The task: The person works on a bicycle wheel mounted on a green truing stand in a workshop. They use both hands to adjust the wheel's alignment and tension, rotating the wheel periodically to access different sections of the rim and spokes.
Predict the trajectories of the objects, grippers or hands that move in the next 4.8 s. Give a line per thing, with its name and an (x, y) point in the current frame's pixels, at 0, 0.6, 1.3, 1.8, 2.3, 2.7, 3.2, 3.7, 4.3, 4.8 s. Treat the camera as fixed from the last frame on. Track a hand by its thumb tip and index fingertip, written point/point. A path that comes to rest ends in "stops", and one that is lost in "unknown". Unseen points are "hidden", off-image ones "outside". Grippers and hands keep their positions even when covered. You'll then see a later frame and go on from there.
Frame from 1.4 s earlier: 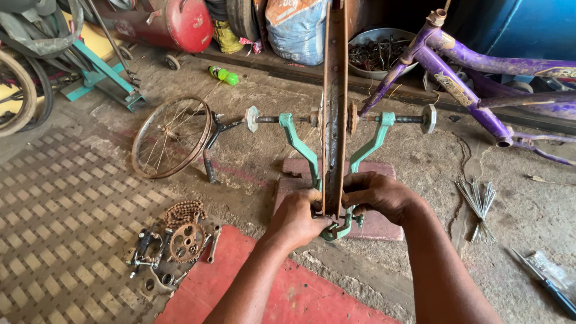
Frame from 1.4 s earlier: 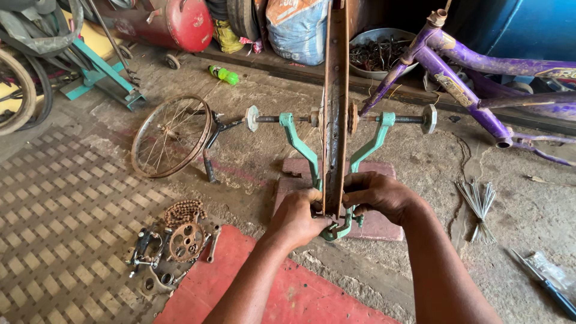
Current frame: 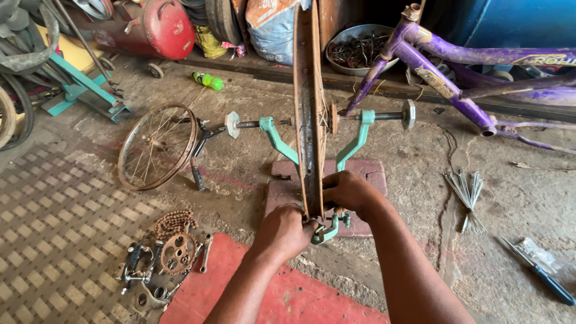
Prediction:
left hand: (314, 224)/(308, 220) (308, 168)/(301, 179) (307, 167)/(302, 179) (304, 183)/(297, 194) (309, 200)/(298, 205) (308, 203)/(301, 205) (309, 212)/(302, 212) stops
right hand: (320, 195)/(318, 194) (321, 198)/(319, 195) (320, 203)/(319, 202) (325, 195)/(322, 190) (316, 195)/(315, 189) (325, 198)/(312, 193) (317, 200)/(315, 199) (321, 204)/(316, 198) (325, 200)/(326, 200) (333, 196)/(330, 187)

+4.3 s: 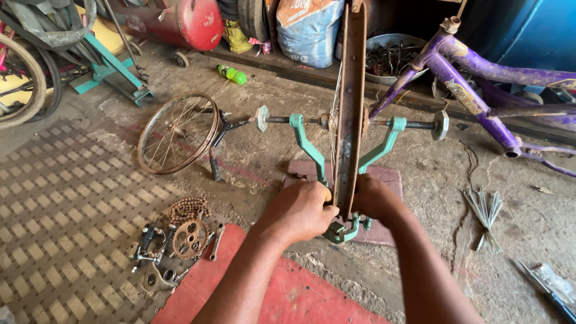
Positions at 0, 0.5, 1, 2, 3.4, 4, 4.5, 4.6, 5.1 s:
left hand: (334, 208)/(324, 208) (333, 212)/(328, 209) (332, 210)/(327, 209) (407, 249)/(357, 242) (333, 188)/(324, 192) (335, 181)/(326, 186) (339, 185)/(327, 193) (337, 184)/(327, 192) (336, 197)/(325, 202)
right hand: (345, 201)/(345, 201) (353, 198)/(350, 189) (346, 200)/(346, 195) (336, 208)/(341, 204) (344, 207)/(344, 202) (341, 204)/(343, 199) (345, 196)/(351, 197) (343, 198)/(343, 201) (345, 196)/(344, 197)

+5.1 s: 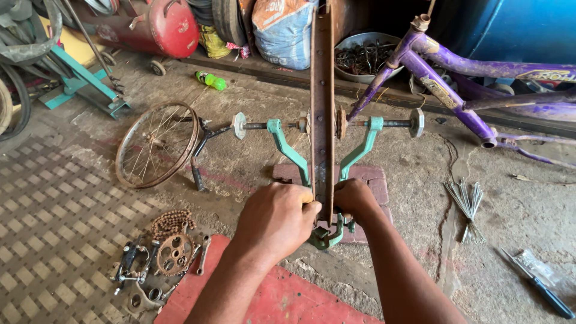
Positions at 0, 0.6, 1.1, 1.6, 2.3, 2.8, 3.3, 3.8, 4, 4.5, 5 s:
left hand: (319, 206)/(308, 211) (317, 222)/(307, 220) (317, 222)/(306, 220) (319, 217)/(310, 216) (320, 230)/(310, 230) (322, 232)/(310, 228) (322, 228)/(313, 226) (323, 229)/(315, 225) (322, 231)/(313, 226) (317, 229)/(310, 228) (321, 228)/(313, 223)
right hand: (331, 200)/(330, 200) (337, 195)/(333, 194) (329, 201)/(331, 203) (328, 204)/(326, 204) (340, 195)/(336, 190) (330, 199)/(332, 203) (332, 201)/(330, 197) (331, 201)/(335, 199) (331, 200)/(330, 196) (326, 196)/(337, 201) (327, 200)/(323, 200)

